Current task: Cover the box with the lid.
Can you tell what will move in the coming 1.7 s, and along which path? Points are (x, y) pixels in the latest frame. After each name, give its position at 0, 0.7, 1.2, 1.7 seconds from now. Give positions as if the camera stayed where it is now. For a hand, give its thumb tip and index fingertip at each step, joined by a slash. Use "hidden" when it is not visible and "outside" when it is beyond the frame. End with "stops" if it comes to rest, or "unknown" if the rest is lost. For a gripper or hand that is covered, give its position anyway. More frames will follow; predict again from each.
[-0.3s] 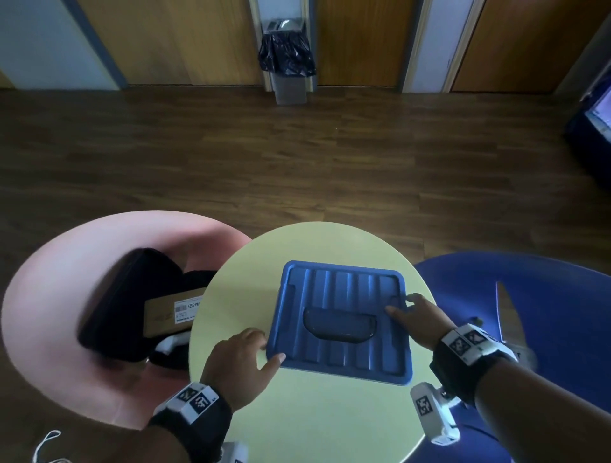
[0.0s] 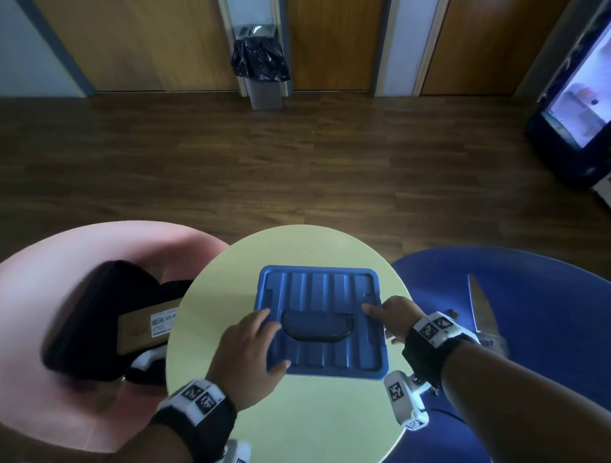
left hand: (288, 366)/(276, 332) (336, 358)/(326, 305) (330, 355)/(324, 308) (247, 317)/(252, 321)
right hand: (361, 306)/(380, 324) (378, 326)/(388, 325) (357, 323)/(369, 300) (332, 350)/(340, 305)

